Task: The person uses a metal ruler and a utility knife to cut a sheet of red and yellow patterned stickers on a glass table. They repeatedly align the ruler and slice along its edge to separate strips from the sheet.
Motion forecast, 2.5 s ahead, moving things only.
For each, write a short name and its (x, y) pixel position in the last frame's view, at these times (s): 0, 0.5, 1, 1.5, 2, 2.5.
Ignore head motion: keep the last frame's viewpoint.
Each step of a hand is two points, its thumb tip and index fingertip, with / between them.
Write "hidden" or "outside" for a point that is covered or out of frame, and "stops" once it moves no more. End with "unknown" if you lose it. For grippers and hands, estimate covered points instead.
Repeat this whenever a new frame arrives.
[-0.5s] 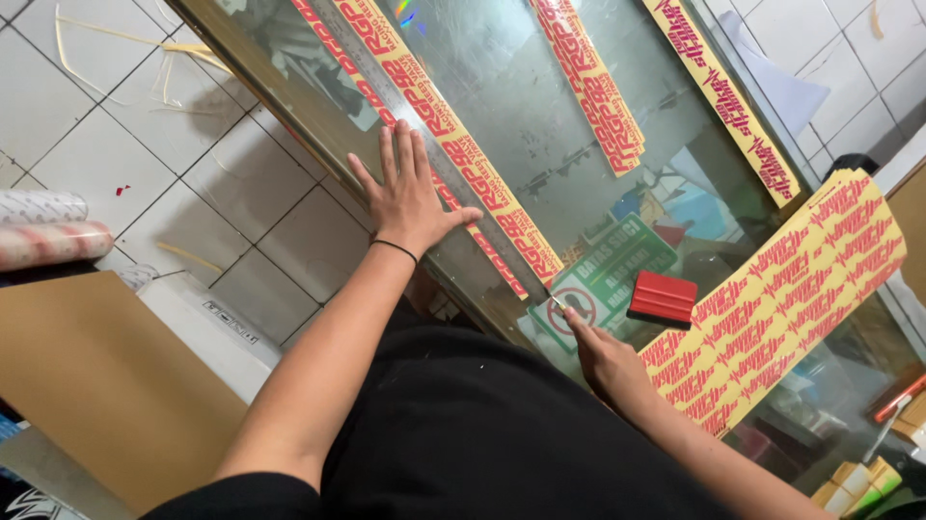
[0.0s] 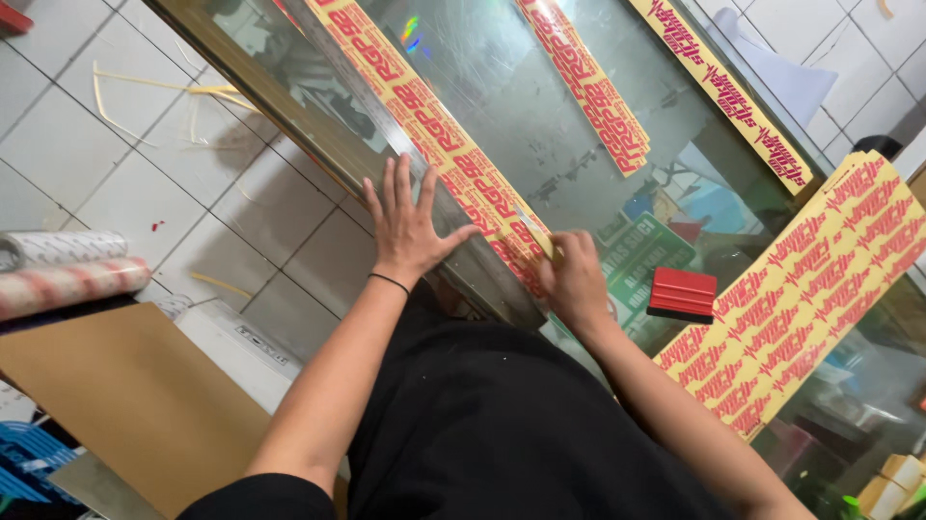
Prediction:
yellow utility knife: (547, 254) (528, 196) (484, 169) (452, 130) (458, 79) (472, 74)
long metal ruler: (409, 162) (384, 117) (345, 86) (335, 97) (327, 67) (327, 67)
red and yellow sticker strip: (441, 126) (441, 126) (441, 126) (441, 126) (402, 18) (404, 16)
red and yellow sticker strip: (431, 156) (402, 116) (392, 115) (371, 44) (383, 6) outside
left hand: (479, 233)/(434, 166) (470, 190)/(418, 125) (394, 120)/(341, 41) (394, 117)/(357, 52) (381, 12)/outside (396, 18)/(393, 48)
right hand: (544, 260)/(551, 241) (519, 224)/(537, 219) (473, 193)/(496, 175) (435, 149)/(455, 119) (433, 103)/(451, 74) (445, 94)/(472, 68)

